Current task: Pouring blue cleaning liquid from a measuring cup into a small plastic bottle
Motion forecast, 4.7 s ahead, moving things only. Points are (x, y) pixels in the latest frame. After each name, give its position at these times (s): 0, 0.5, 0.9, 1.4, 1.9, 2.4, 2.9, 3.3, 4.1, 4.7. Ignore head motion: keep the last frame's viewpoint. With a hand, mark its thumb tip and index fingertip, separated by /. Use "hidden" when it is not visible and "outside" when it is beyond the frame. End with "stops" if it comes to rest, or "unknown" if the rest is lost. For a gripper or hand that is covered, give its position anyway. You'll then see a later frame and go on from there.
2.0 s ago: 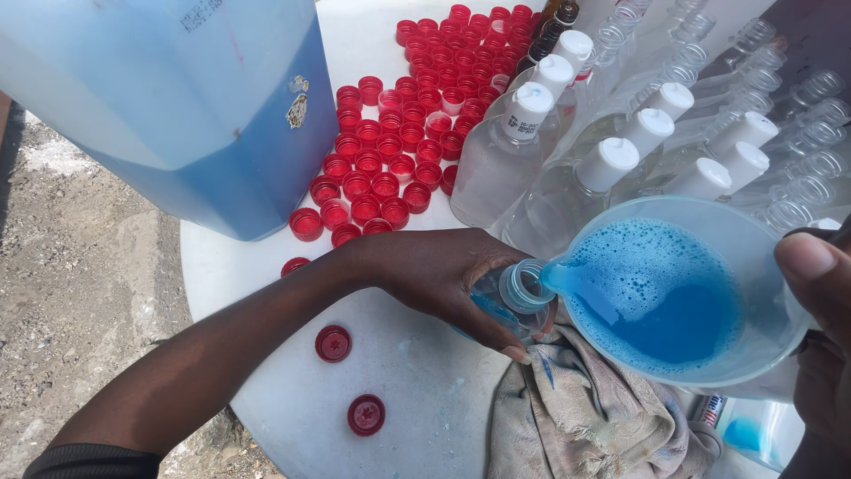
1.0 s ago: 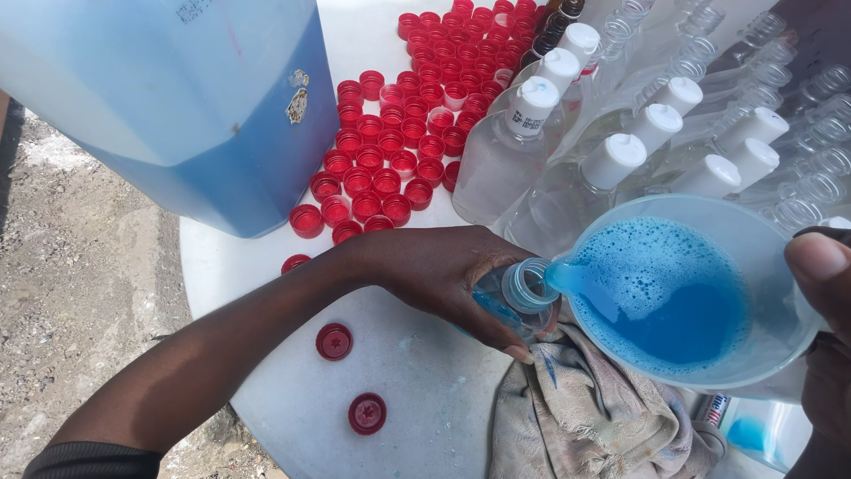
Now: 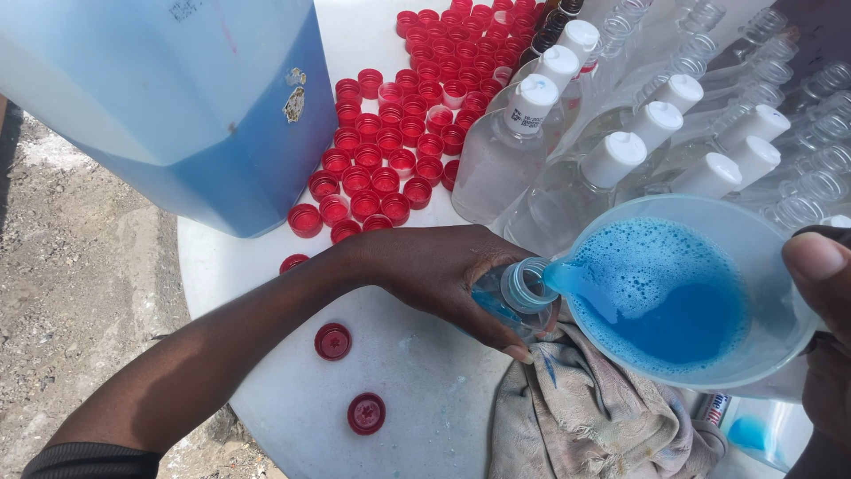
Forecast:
right hand: (797, 249)/(794, 285) (793, 245)/(789, 287) (794, 247)/(789, 284) (786, 239)/(800, 302) (787, 237)/(794, 301) (786, 235)/(793, 304) (785, 236)/(798, 307) (797, 287)/(784, 241) (794, 247)/(778, 279) (803, 260)/(780, 267)

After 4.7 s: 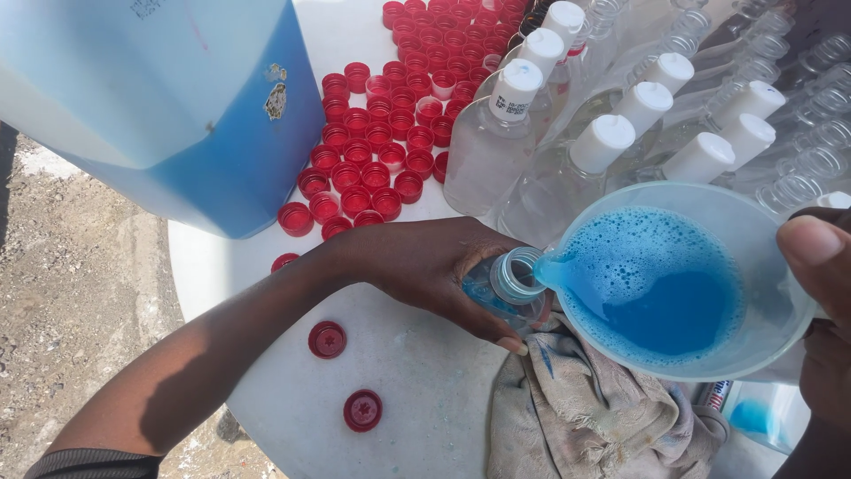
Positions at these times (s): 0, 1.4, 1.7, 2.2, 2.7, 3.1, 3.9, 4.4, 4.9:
right hand: (799, 240)/(776, 248) (786, 221)/(802, 290) (783, 220)/(800, 291) (796, 257)/(793, 253) (797, 252)/(775, 232) (809, 276)/(787, 233) (815, 253)/(779, 233) (811, 255)/(777, 232) (818, 260)/(778, 230)

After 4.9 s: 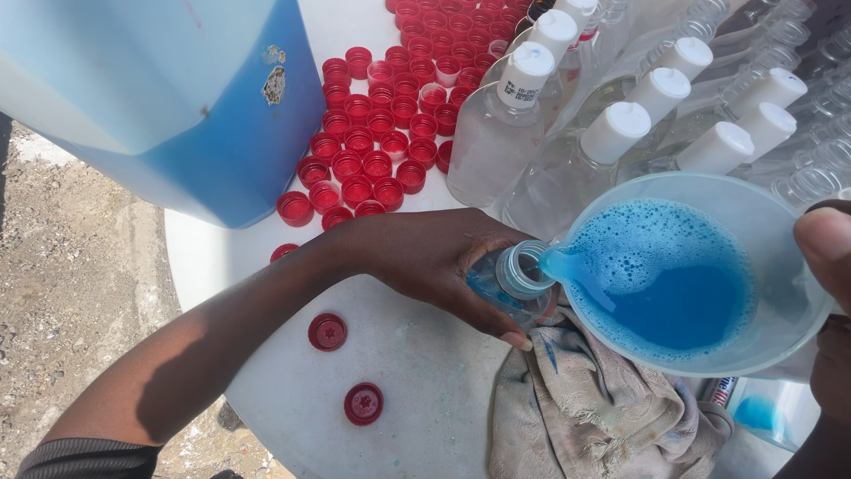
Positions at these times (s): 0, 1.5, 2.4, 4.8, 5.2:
translucent plastic measuring cup: (691, 273) (691, 274) (688, 273) (708, 182) (705, 139)
left hand: (510, 336)/(554, 299) (512, 337)/(556, 297) (512, 336)/(555, 296) (523, 334)/(562, 300) (518, 313)/(557, 275)
right hand: (835, 255)/(795, 224) (832, 263)/(797, 228) (811, 254)/(798, 246) (763, 90)/(807, 124) (752, 27)/(789, 96)

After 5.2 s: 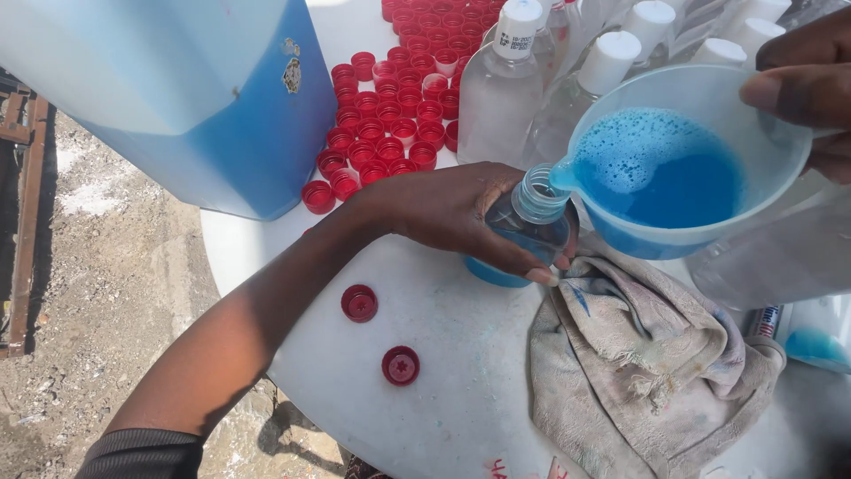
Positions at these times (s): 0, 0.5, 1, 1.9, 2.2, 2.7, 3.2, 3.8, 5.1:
translucent plastic measuring cup: (687, 161) (671, 138) (658, 206) (663, 221) (662, 222) (661, 221) (663, 221) (668, 215) (671, 212)
left hand: (538, 275)/(569, 252) (539, 271)/(570, 248) (523, 314)/(561, 280) (524, 338)/(557, 318) (527, 340)/(559, 320) (533, 343)/(560, 323) (530, 350)/(554, 332) stops
right hand: (718, 72)/(753, 127) (683, 61)/(754, 123) (675, 131)/(718, 182) (684, 160)/(730, 220) (687, 167)/(752, 225) (681, 167)/(719, 210) (685, 167)/(712, 200) (686, 169)/(736, 205) (691, 154)/(726, 187)

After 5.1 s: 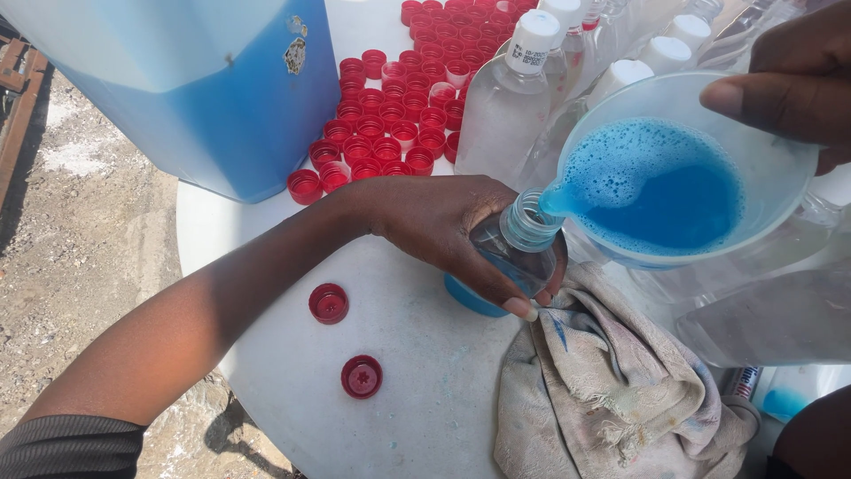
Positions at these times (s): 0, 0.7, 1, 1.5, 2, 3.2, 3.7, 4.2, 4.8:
right hand: (707, 101)/(746, 138) (699, 102)/(749, 147) (700, 102)/(752, 153) (697, 105)/(744, 151) (695, 117)/(750, 151) (700, 112)/(750, 155) (699, 116)/(748, 151) (699, 113)/(746, 152) (700, 110)/(753, 155)

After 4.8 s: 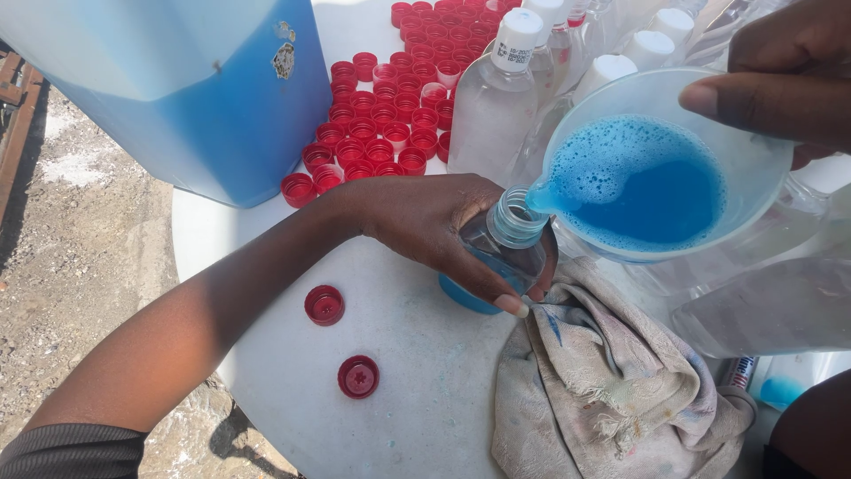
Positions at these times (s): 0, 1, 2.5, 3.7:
right hand: (685, 102)/(740, 146) (686, 101)/(755, 142) (685, 99)/(724, 136) (683, 95)/(733, 139)

